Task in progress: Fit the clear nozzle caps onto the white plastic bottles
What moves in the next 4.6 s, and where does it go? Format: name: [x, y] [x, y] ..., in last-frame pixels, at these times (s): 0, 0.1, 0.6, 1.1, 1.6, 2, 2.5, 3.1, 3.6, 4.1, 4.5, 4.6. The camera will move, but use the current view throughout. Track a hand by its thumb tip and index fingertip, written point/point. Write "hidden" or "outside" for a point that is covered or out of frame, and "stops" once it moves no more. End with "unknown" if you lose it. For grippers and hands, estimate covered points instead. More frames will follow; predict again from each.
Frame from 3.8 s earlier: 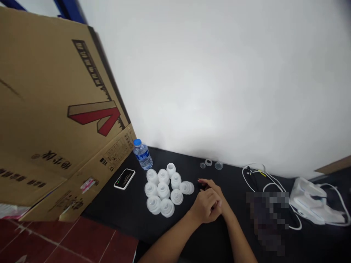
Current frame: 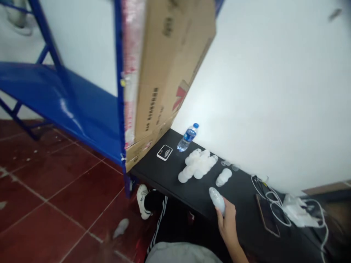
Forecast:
capped white plastic bottle: hidden hidden [205, 193] [204, 180] stops
capped white plastic bottle: [217, 200] [224, 200] [223, 198] [215, 180] stops
capped white plastic bottle: [224, 177] [224, 177] [224, 177] [224, 177] [229, 172] [221, 170] stops
clear nozzle tip: [224, 163] [224, 163] [224, 163] [224, 163] [224, 163] [224, 163] [223, 163] [228, 169] [233, 176] [227, 178] stops
translucent screw collar: [228, 162] [228, 162] [228, 162] [228, 162] [228, 162] [228, 162] hidden hidden [219, 178] stops
right hand: [218, 206]/[218, 197] [224, 205]/[224, 198] [223, 202]/[224, 195] [225, 193]/[224, 180] [227, 174]/[226, 169] [224, 174]/[223, 166] [224, 164]/[223, 161] [231, 180]/[228, 179] [237, 178]/[233, 176] [234, 179]/[229, 177] [231, 178]/[228, 178] [232, 177]/[229, 178]

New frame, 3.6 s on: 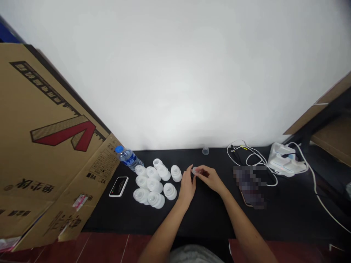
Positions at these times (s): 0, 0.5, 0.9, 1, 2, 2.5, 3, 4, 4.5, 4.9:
white plastic bottle being assembled: [159, 165] [159, 165] [159, 165] [159, 165] [159, 165] [159, 165] [159, 165] [153, 162] [186, 159] [186, 159]
translucent screw collar: [193, 173] [193, 176] [193, 176] [193, 176] [193, 175] [196, 175] [198, 175] stops
left hand: [194, 176]/[192, 165] [194, 177]/[194, 169] [194, 177]/[193, 167] [195, 176]/[193, 167] [196, 176]/[195, 169] [199, 176]/[197, 171] [200, 176]/[199, 171] unknown
right hand: [197, 172]/[195, 170] [196, 173]/[191, 173] [195, 172]/[193, 173] [195, 171]/[194, 173] [196, 171]/[196, 174] [199, 169]/[199, 171] [200, 167]/[201, 171] [156, 152]/[163, 161] [198, 165]/[199, 159] [198, 180]/[196, 169]

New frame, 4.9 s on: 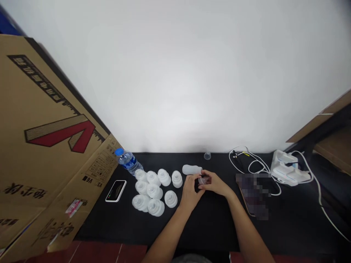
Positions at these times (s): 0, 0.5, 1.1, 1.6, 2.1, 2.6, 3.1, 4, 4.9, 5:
white plastic bottle being assembled: [192, 169] [200, 172] [196, 176] [196, 177] [195, 177] [195, 178] [196, 179] [198, 180] [200, 183] [201, 184]
clear nozzle tip: [202, 180] [210, 174] [212, 171] [207, 172] [207, 174] [207, 175] [208, 176] [209, 175] [207, 170] [207, 169]
translucent screw collar: [201, 181] [210, 175] [211, 172] [204, 172] [204, 174] [204, 176] [205, 177] [206, 176] [204, 173] [204, 173]
left hand: [203, 186]/[201, 175] [198, 183]/[193, 167] [196, 179]/[191, 171] [194, 178]/[188, 171] [191, 176]/[188, 175] [190, 175]/[188, 177] [192, 177]/[190, 177] [196, 181]/[191, 175] [200, 184]/[199, 180] [201, 184]/[201, 181]
right hand: [200, 187]/[198, 174] [203, 177]/[202, 174] [210, 164]/[211, 172] [206, 172]/[204, 170] [207, 176]/[206, 172] [207, 178]/[206, 173] [207, 170]/[213, 182] [205, 170]/[207, 178] [206, 173]/[201, 171] [206, 173]/[201, 173]

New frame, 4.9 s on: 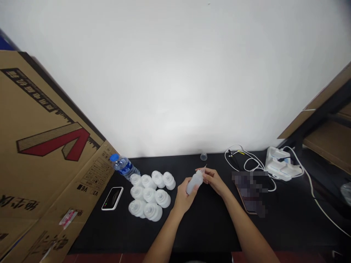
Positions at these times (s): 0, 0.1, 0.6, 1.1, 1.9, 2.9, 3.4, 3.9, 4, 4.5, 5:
clear nozzle tip: [203, 170] [203, 170] [200, 168] [199, 168] [197, 167] [192, 165] [198, 167] [200, 168] stops
translucent screw collar: [200, 174] [200, 174] [198, 170] [197, 173] [196, 172] [192, 171] [197, 173] stops
clear dome cap: [203, 156] [203, 156] [203, 156] [203, 156] [203, 156] [199, 169] [205, 165] [201, 167] [201, 168] [199, 169] [199, 171]
left hand: [197, 184]/[195, 181] [198, 185]/[198, 182] [195, 183]/[194, 177] [195, 183]/[196, 174] [197, 184]/[192, 173] [193, 181]/[188, 173] [198, 184]/[192, 176] [198, 184]/[194, 175] [198, 184]/[194, 175] [196, 182]/[192, 174] [197, 185]/[190, 174]
right hand: [202, 173]/[197, 172] [201, 173]/[197, 173] [199, 170]/[195, 171] [199, 170]/[193, 172] [195, 174]/[194, 174] [199, 174]/[196, 164] [208, 162]/[207, 161] [203, 167]/[203, 163] [201, 168]/[202, 164] [201, 168]/[199, 166] [201, 168]/[201, 170]

